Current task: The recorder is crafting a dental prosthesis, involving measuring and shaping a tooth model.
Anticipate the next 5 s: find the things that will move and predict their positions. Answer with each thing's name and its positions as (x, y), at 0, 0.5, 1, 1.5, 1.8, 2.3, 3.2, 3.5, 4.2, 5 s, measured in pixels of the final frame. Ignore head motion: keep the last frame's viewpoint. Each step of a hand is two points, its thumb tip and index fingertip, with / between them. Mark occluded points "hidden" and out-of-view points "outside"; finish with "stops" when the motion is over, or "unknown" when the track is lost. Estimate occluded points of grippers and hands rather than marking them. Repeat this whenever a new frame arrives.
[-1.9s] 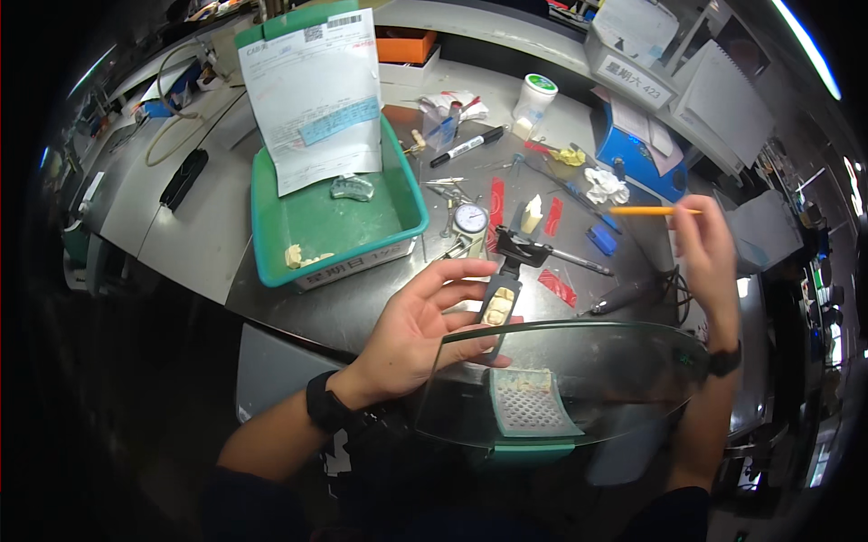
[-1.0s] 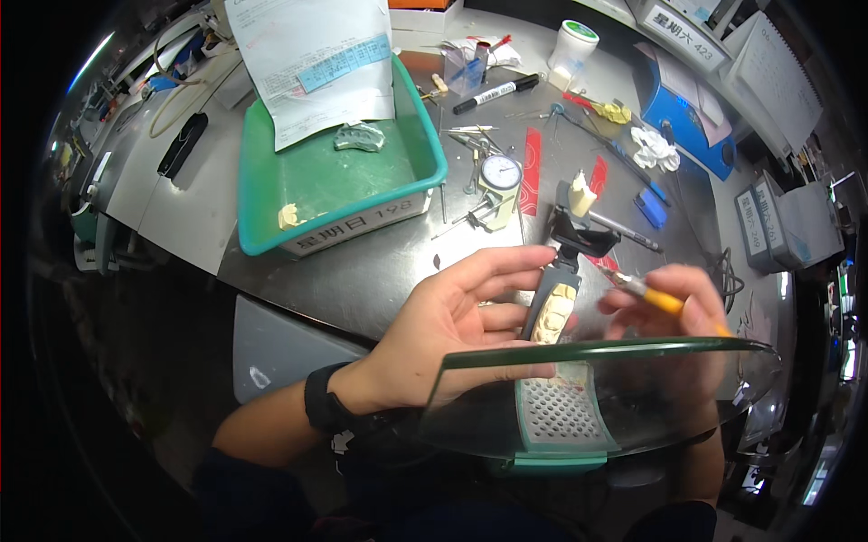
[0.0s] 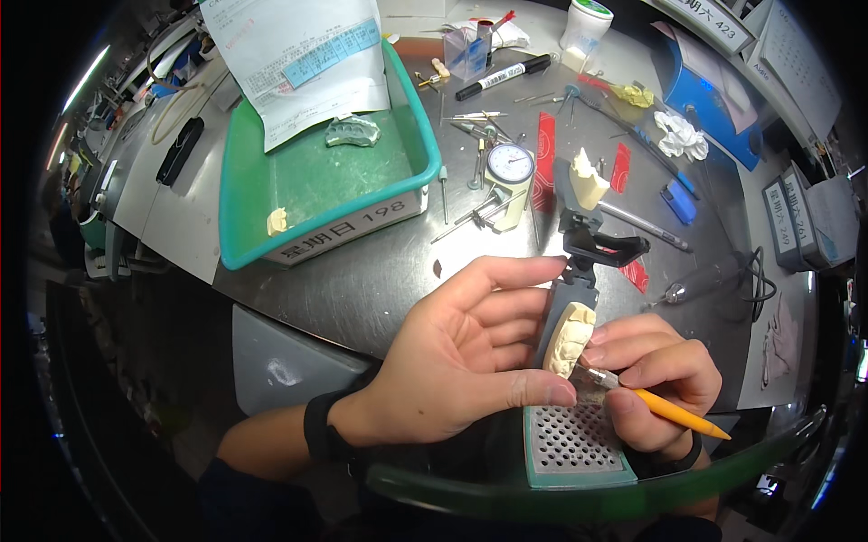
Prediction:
dental model on gray hinged articulator: (580, 271) (582, 270) (568, 257) (570, 261) (576, 263) (586, 269) (552, 265) (606, 278) (535, 356) (533, 335)
yellow-handled carving knife: (658, 404) (666, 402) (661, 390) (660, 391) (664, 395) (658, 397) (676, 348) (729, 333) (710, 337) (665, 362)
left hand: (561, 400)/(552, 263) (561, 398)/(550, 264) (562, 379)/(535, 262) (559, 377)/(549, 271) (565, 386)/(546, 266) (565, 394)/(561, 268) (605, 391)/(573, 256) (531, 345)/(522, 336) (539, 369)/(548, 339) (542, 374)/(553, 284)
right hand: (593, 398)/(623, 373) (600, 394)/(631, 372) (598, 371)/(627, 366) (595, 378)/(624, 376) (596, 385)/(629, 372) (588, 402)/(619, 373) (646, 358)/(639, 311) (681, 333)/(694, 284) (675, 300)/(664, 235) (616, 357)/(633, 319)

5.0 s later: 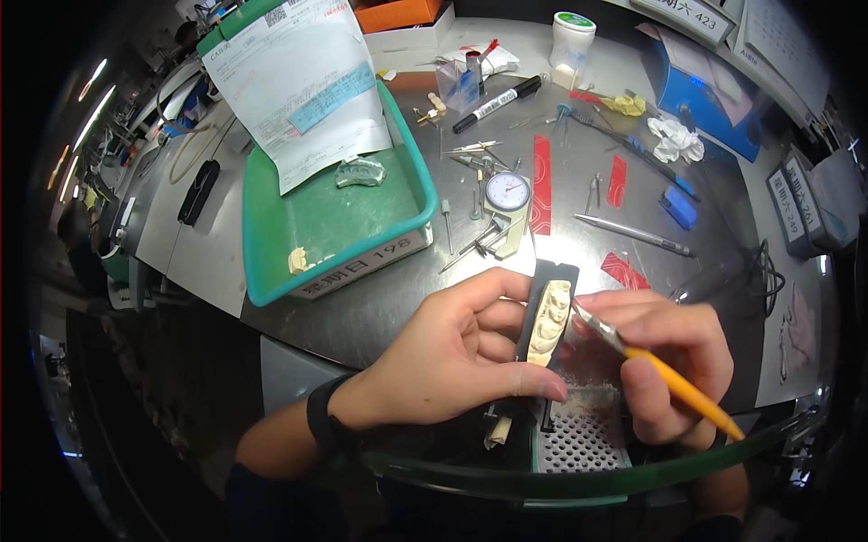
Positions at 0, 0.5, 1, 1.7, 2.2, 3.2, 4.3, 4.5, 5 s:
dental model on gray hinged articulator: (538, 352) (547, 350) (548, 347) (536, 341) (549, 327) (559, 342) (559, 343) (563, 342) (562, 335)
yellow-handled carving knife: (660, 371) (648, 395) (645, 397) (629, 380) (629, 389) (656, 392) (644, 401) stops
left hand: (547, 389)/(556, 303) (546, 357)/(563, 303) (545, 364)/(559, 312) (540, 324)/(556, 279) (554, 339)/(573, 293) (554, 350)/(577, 300) (552, 343)/(587, 308) stops
right hand: (614, 370)/(626, 333) (597, 388)/(615, 355) (600, 389)/(623, 354) (581, 354)/(606, 342) (583, 347)/(605, 345) (612, 373)/(640, 357) (597, 382)/(628, 361) (600, 390)/(632, 368) (601, 376)/(631, 365)

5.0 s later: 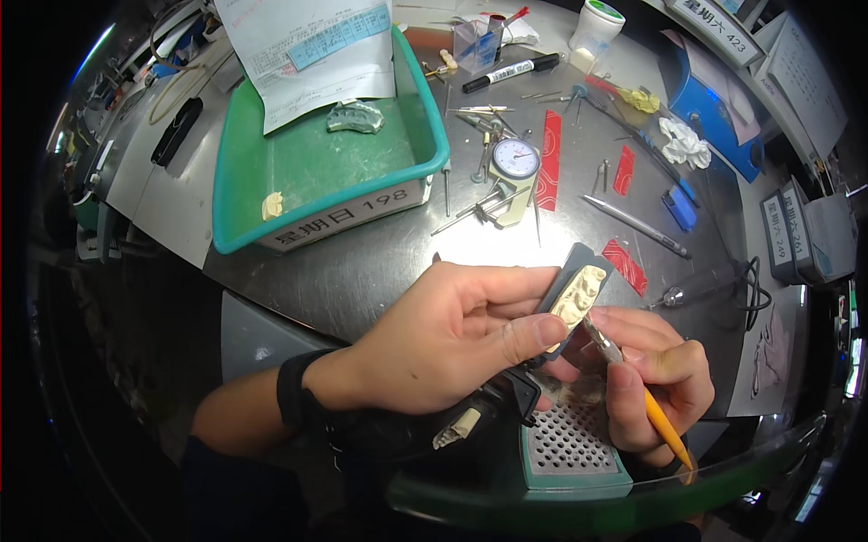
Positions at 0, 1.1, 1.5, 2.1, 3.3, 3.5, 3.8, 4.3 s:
left hand: (561, 325)/(586, 290) (565, 326)/(590, 299) (562, 327)/(581, 298) (560, 322)/(587, 282) (565, 365)/(577, 284) stops
right hand: (599, 365)/(632, 357) (602, 370)/(634, 361) (602, 363)/(627, 364) (601, 358)/(624, 355) (582, 394)/(624, 367) (587, 397)/(627, 368) (586, 401)/(625, 367) (583, 391)/(621, 374)

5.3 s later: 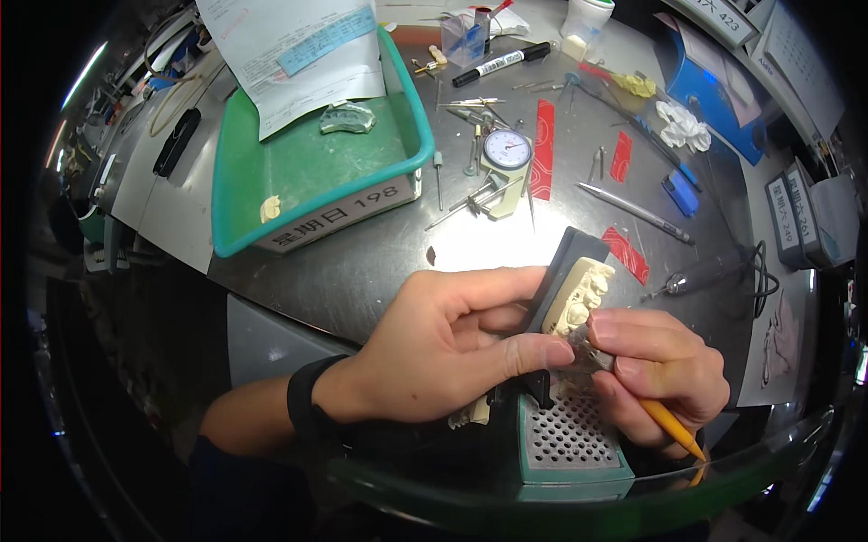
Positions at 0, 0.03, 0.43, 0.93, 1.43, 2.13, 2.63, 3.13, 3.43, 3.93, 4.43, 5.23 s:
dental model on gray hinged articulator: (562, 312) (562, 311) (560, 316) (567, 319) (564, 320) (562, 310) (570, 315) (566, 313) (564, 316) (565, 337) (565, 343) (571, 350)
yellow-handled carving knife: (647, 402) (648, 403) (651, 397) (646, 394) (647, 397) (644, 405) (629, 385) (639, 401) (614, 377) (670, 394) (665, 392) (717, 358)
left hand: (555, 356)/(573, 277) (555, 355)/(573, 277) (553, 361)/(573, 283) (558, 358)/(579, 288) (559, 353)/(580, 284) (554, 347)/(571, 284) (550, 340)/(576, 285) (552, 339)/(583, 272) (543, 339)/(578, 280) (542, 347)/(584, 296) (542, 349)/(584, 305) (554, 359)/(596, 312)
right hand: (580, 380)/(616, 367) (580, 380)/(615, 368) (584, 373)/(620, 372) (586, 378)/(622, 372) (598, 382)/(625, 373) (589, 357)/(620, 370) (584, 372)/(618, 374) (585, 364)/(619, 374) (583, 359)/(615, 374) (608, 393)/(639, 373) (602, 389)/(628, 371) (690, 368)/(695, 334)

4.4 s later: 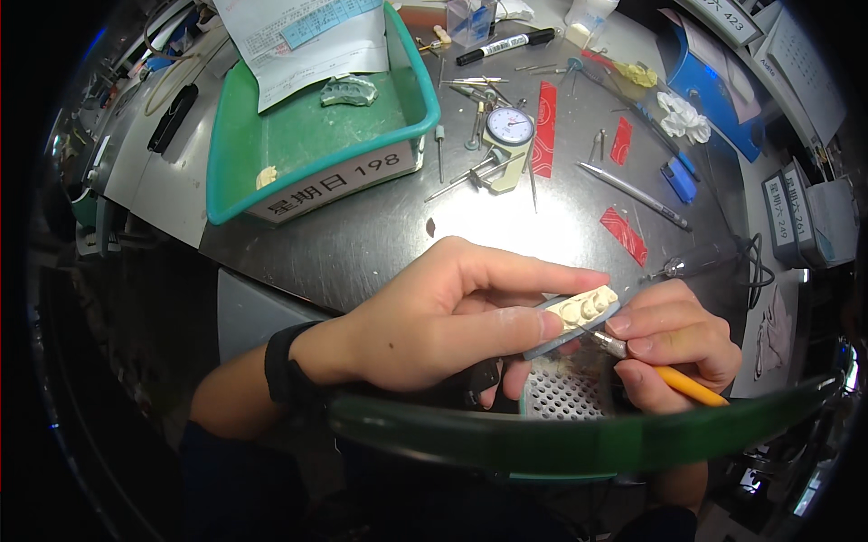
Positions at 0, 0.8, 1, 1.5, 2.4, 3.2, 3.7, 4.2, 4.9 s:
dental model on gray hinged articulator: (572, 317) (580, 324) (574, 342) (591, 304) (563, 241) (555, 238) stops
yellow-handled carving knife: (667, 374) (720, 341) (745, 309) (593, 168) stops
green plastic tray with clipped work order: (320, 125) (320, 125) (320, 125) (320, 125) (309, 136) (287, 140) stops
left hand: (547, 325)/(588, 284) (559, 336)/(600, 291) (569, 340)/(597, 284) (601, 318)/(585, 267) (240, 175)/(238, 117) (195, 345)/(202, 368) (248, 374)/(272, 400) (215, 285)/(225, 289) (195, 250)/(188, 224)
right hand: (604, 370)/(633, 350) (694, 349)/(699, 316) (716, 279)/(717, 259) (652, 292)/(667, 232) (615, 316)/(650, 281) (779, 298)/(760, 320) (769, 306)/(773, 302) (785, 321)/(791, 325) (785, 341)/(791, 341)

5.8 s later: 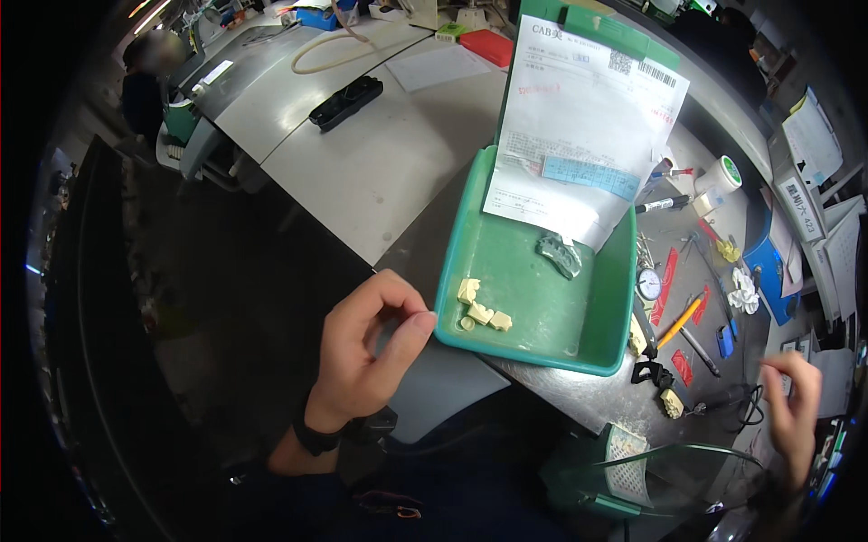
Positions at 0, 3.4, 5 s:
right hand: (768, 388)/(767, 380) outside (700, 434)/(693, 433)

